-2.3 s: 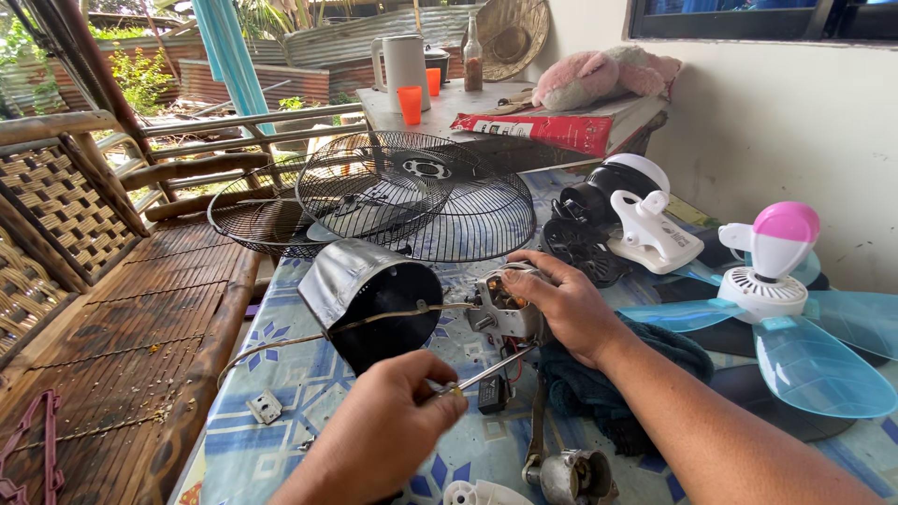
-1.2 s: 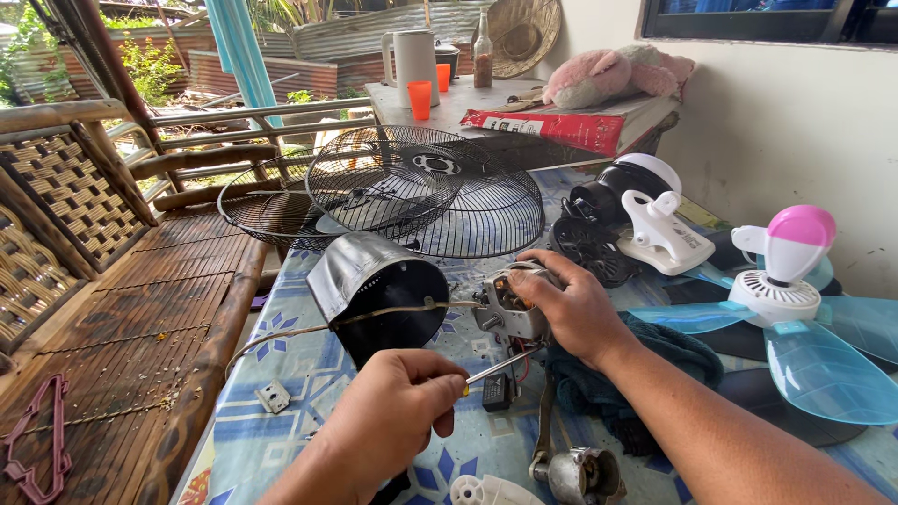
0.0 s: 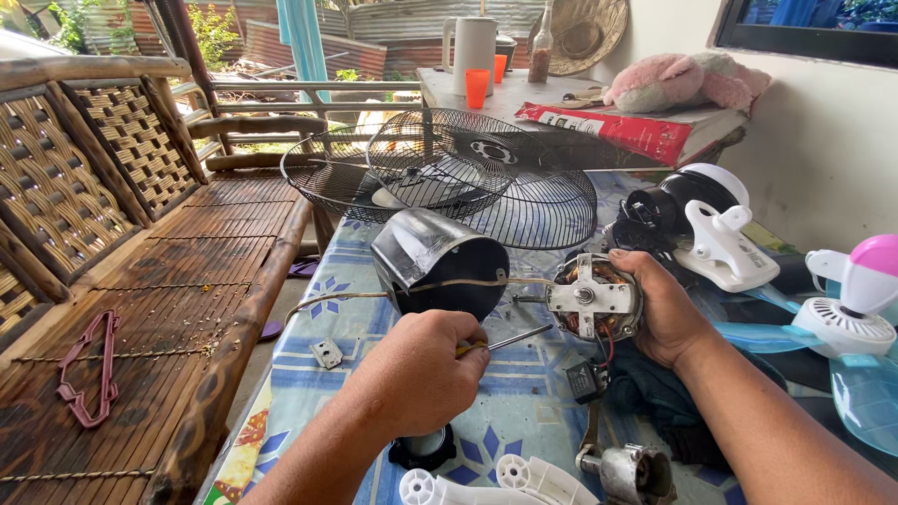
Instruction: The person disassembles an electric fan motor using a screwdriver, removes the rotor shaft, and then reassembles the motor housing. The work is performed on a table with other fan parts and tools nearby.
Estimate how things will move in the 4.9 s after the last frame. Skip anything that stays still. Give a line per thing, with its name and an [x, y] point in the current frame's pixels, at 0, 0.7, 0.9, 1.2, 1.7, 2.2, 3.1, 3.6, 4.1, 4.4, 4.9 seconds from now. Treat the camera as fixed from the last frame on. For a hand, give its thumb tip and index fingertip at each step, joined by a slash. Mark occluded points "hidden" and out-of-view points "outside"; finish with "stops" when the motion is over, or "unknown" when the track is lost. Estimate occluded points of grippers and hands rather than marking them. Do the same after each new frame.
yellow-handled screwdriver: [483, 349] [499, 353] [493, 343] [494, 331] [497, 337] stops
left hand: [490, 356]/[481, 354] [490, 357]/[487, 353] [477, 345]/[491, 329] [483, 296]/[484, 336] [480, 318]/[465, 331] [498, 342]/[474, 325] [485, 308]/[470, 320] [488, 342]/[470, 329] [495, 344]/[475, 313] [507, 343]/[482, 322] [512, 337]/[478, 312]

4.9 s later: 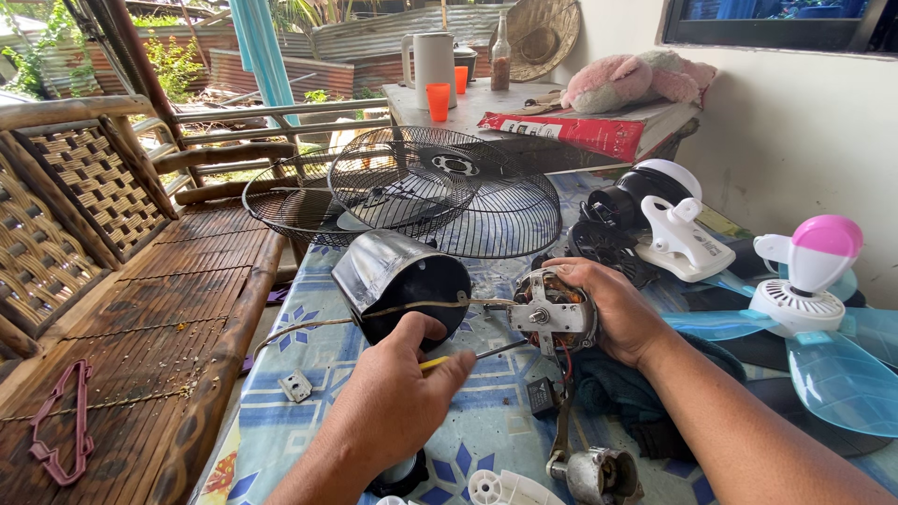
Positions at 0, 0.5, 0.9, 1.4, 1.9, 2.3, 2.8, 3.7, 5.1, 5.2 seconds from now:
yellow-handled screwdriver: [457, 361] [470, 355] [478, 364] [471, 364] [468, 369] [461, 366] [474, 369] [424, 373] stops
left hand: [468, 355]/[436, 332] [468, 354]/[447, 337] [466, 385]/[456, 388] [462, 366]/[456, 373] [460, 368]/[449, 380] [476, 374]/[462, 349] [465, 395]/[451, 397] [541, 430]/[523, 392] [481, 335]/[487, 335] [486, 342]/[493, 344]

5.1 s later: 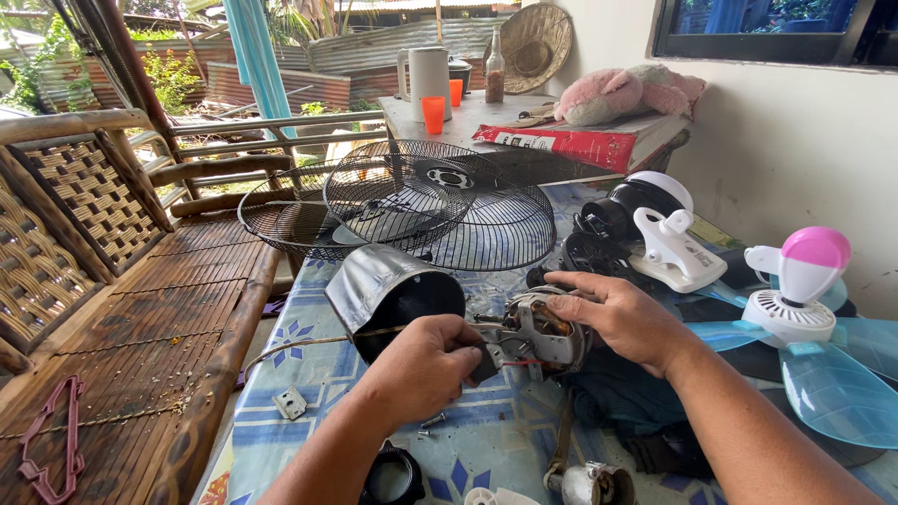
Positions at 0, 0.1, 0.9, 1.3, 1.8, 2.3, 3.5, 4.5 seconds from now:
metal fan motor with shaft: [543, 332] [548, 326] [548, 323] [547, 322] [548, 321] [546, 327] [533, 316] [531, 317]
shiny black motor cover: [394, 299] [394, 299] [394, 299] [394, 299] [416, 308] [409, 310] [393, 312] [391, 290]
left hand: [480, 354]/[485, 354] [484, 361]/[491, 363] [495, 369]/[487, 369] [382, 273]/[360, 250] [408, 338]/[362, 261] [393, 310]/[354, 267] [361, 318]/[350, 274] [560, 494]/[575, 478]
right hand: [557, 299]/[546, 283] [563, 288]/[549, 280] [565, 281]/[550, 279] [568, 282]/[551, 283] [567, 281]/[550, 281] [563, 291]/[548, 282] [540, 316]/[535, 258] [536, 308]/[553, 292]

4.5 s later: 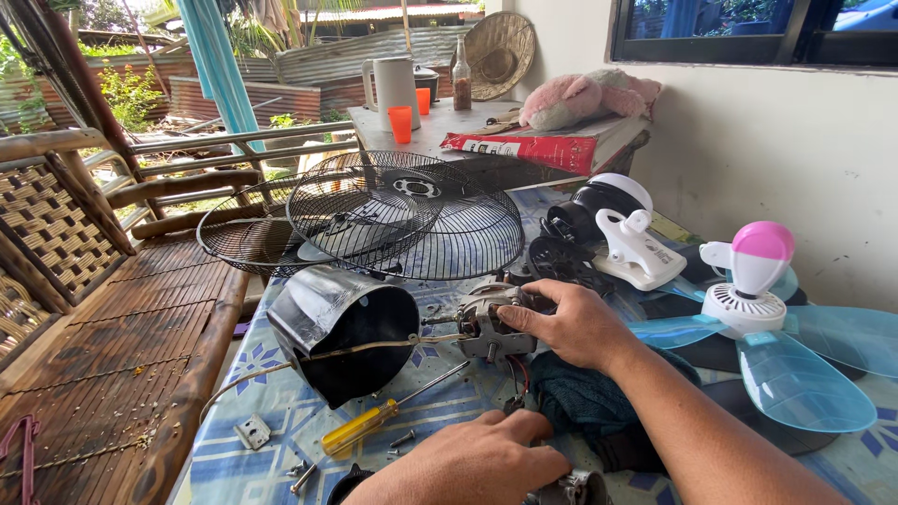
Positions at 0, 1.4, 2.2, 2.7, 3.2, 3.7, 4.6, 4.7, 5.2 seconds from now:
metal fan motor with shaft: [498, 323] [496, 321] [497, 320] [500, 319] [479, 314] stops
metal gearbox with link arm: [572, 488] [405, 288] [416, 291] [432, 300] [413, 290] [354, 266] [349, 273] [346, 275] [373, 290]
black plastic fan neck joint: hidden hidden hidden hidden hidden hidden [519, 253] [521, 245] [555, 204]
small round black fan grille: [567, 264] [567, 264] [567, 264] [567, 264] [558, 270] [549, 271] [564, 276] [566, 277] [579, 280]
left hand: [528, 499]/[543, 482] [382, 292]/[416, 305] [402, 296]/[432, 310] [423, 305]/[444, 327] [398, 295]/[425, 316] [331, 278]/[364, 280] [353, 271]/[368, 272] [353, 274]/[366, 270] [401, 302]/[373, 268]
right hand: [500, 314]/[519, 297] [537, 318]/[534, 304] [541, 350]/[524, 281] [529, 383]/[519, 280] [550, 319]/[558, 275] [552, 305]/[566, 298] [515, 281]/[512, 237] [510, 270]/[520, 227] [539, 208]/[550, 182]

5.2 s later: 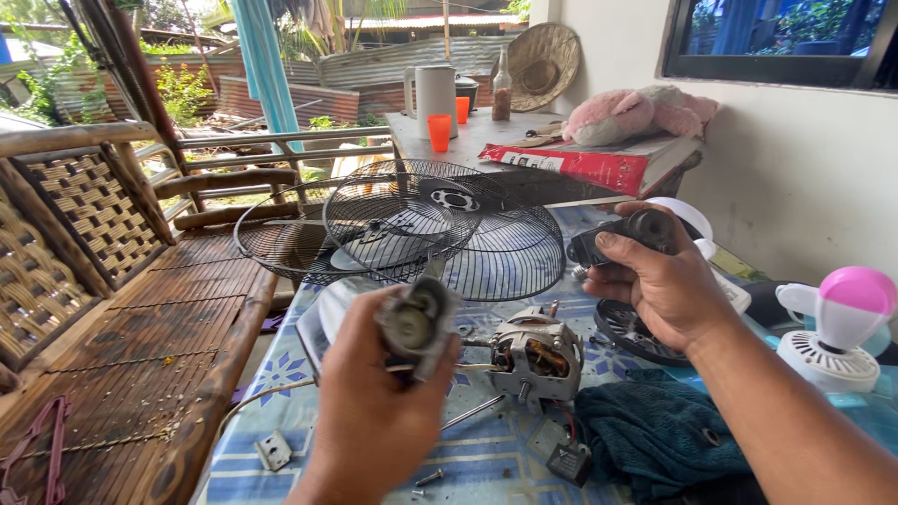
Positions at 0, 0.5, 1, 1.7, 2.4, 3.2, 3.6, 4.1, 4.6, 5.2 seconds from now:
metal fan motor with shaft: [537, 358] [537, 358] [537, 358] [537, 358] [567, 359] [540, 391] [533, 401] [518, 412] stops
metal gearbox with link arm: [415, 327] [541, 362] [569, 387] [637, 375] [646, 403] [615, 377] [612, 377] [597, 388] [607, 378] [617, 378]
black plastic fan neck joint: [624, 238] [579, 288] [567, 300] [670, 262] [626, 292] [618, 300] [607, 306] [585, 318] [604, 312] [616, 309]
left hand: [449, 348]/[419, 304] [531, 414]/[545, 357] [577, 437]/[582, 402] [481, 386]/[465, 340] [596, 394]/[517, 336] [542, 425]/[491, 339] [534, 440]/[490, 351] [544, 430]/[477, 356] [530, 442]/[486, 357] [526, 445]/[485, 359]
right hand: [606, 242]/[618, 212] [609, 320]/[586, 259] [565, 323]/[567, 276] [675, 283]/[684, 243] [664, 301]/[640, 270] [638, 303]/[614, 295] [635, 298]/[608, 300] [638, 291]/[611, 296] [670, 283]/[638, 284] [685, 282]/[645, 265]

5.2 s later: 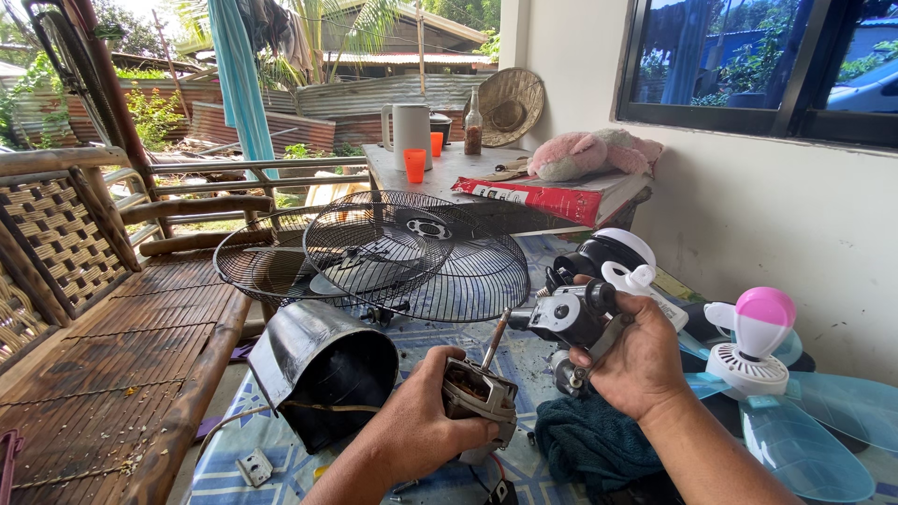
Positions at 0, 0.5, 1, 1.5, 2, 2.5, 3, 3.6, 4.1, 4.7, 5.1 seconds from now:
metal fan motor with shaft: [480, 400] [480, 398] [480, 398] [488, 403] [495, 409] stops
metal gearbox with link arm: [570, 376] [571, 375] [567, 378] [573, 373] [572, 382] [573, 386] [577, 386] [577, 385] [580, 384] [570, 397] [567, 401]
black plastic fan neck joint: [568, 316] [567, 324] [574, 320] [599, 312] [596, 315] [582, 317] [586, 317] [581, 315] stops
left hand: [490, 432]/[456, 363] [490, 432]/[456, 359] [490, 432]/[456, 358] [499, 447]/[470, 356] [508, 459]/[479, 356] [500, 461]/[476, 351] [503, 461]/[480, 352] [503, 461]/[480, 352] [505, 459]/[489, 357] [504, 464]/[486, 356] [505, 460]/[483, 353]
right hand: [622, 291]/[591, 278] [629, 289]/[575, 289] [625, 287]/[599, 288] [623, 292]/[608, 292] [628, 281]/[605, 287] [632, 264]/[579, 286] [639, 259]/[578, 278] [639, 254]/[572, 276] [644, 253]/[578, 278] [628, 263]/[587, 291] [620, 271]/[587, 295]

